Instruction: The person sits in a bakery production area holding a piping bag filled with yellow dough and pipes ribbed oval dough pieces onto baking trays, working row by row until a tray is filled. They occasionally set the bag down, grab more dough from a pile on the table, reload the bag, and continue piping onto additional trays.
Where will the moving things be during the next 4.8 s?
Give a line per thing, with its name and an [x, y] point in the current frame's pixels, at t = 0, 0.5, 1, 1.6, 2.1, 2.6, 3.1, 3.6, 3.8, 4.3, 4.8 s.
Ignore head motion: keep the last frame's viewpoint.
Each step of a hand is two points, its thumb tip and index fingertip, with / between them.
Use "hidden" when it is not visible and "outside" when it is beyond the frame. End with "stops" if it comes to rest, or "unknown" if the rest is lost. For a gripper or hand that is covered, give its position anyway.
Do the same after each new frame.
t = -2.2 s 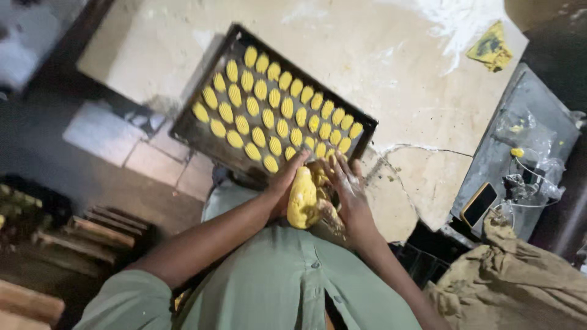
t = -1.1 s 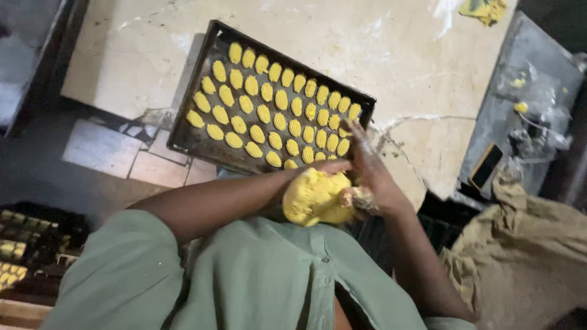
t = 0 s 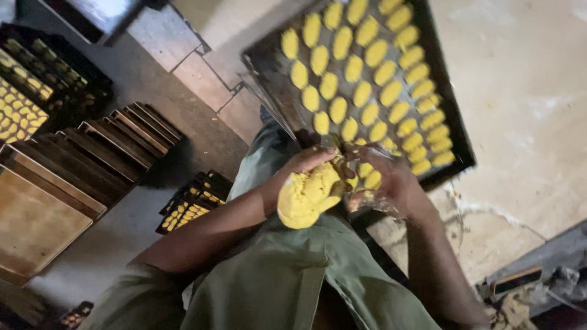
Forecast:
yellow dough lump with metal nozzle: [310, 192] [302, 133] [310, 155] [321, 179] [329, 192] [344, 205] [355, 219] [340, 221] [339, 214] [337, 183] [337, 215]
left hand: [332, 153]/[344, 161] [289, 73]/[307, 80] [297, 101]/[320, 101] [313, 134]/[337, 138] [323, 147]/[348, 157] [336, 167]/[360, 174] [343, 178]/[362, 184] [336, 179]/[361, 175] [349, 165]/[373, 174] [409, 149]/[428, 166] [394, 210]/[386, 238]
right hand: [359, 186]/[354, 153] [293, 78]/[302, 72] [300, 99]/[301, 89] [327, 132]/[327, 124] [334, 152]/[329, 140] [344, 162]/[342, 156] [350, 180]/[350, 171] [380, 232]/[365, 183] [369, 235]/[381, 186] [389, 206]/[452, 172] [379, 270]/[442, 208]

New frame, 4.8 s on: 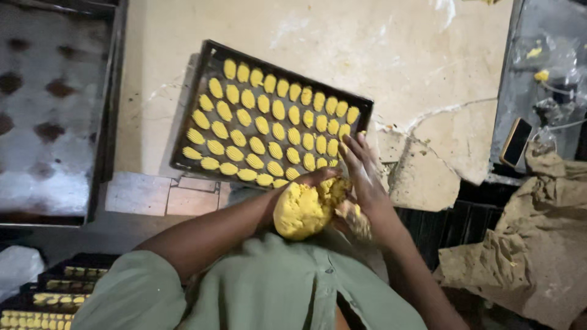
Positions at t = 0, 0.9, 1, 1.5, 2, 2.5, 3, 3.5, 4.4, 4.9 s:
yellow dough lump with metal nozzle: [307, 207] [311, 207] [299, 210] [254, 203] [298, 229] [351, 298] [364, 319] [312, 290] [172, 208] [170, 185]
dark baking tray of ribbed dough ovals: [272, 124] [272, 124] [272, 124] [265, 137] [311, 241] outside [278, 323] [278, 323] hidden hidden
metal baking tray with brown spots: [48, 110] [48, 110] [48, 110] [48, 110] [48, 110] [48, 110] [48, 110] [48, 110] [49, 91] [193, 84]
left hand: [338, 173]/[353, 195] [344, 173]/[343, 172] [340, 183]/[336, 174] [296, 189]/[299, 196] [326, 240]/[328, 241] [369, 301]/[364, 290] [377, 320]/[371, 307] [342, 276]/[341, 272] [169, 173]/[185, 172] [170, 152]/[185, 152]
right hand: [329, 212]/[340, 146] [359, 154]/[341, 151] [362, 149]/[342, 146] [339, 203]/[341, 203] [290, 317]/[291, 317] outside outside [352, 295]/[349, 302] [99, 199]/[104, 195] unknown

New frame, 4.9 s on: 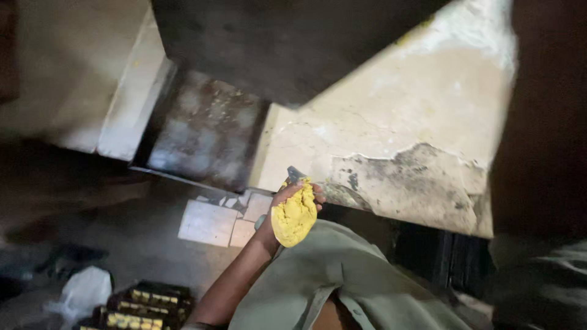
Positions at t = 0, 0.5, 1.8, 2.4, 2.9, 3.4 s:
yellow dough lump with metal nozzle: [294, 213] [311, 219] [379, 227] [377, 196] [387, 206] [395, 219]
metal baking tray with brown spots: [384, 128] outside [434, 192] stops
left hand: [299, 184]/[309, 185] [322, 191]/[334, 195] [385, 195]/[396, 207] [376, 160]/[390, 165] [384, 173]/[397, 183] [395, 181]/[407, 192]

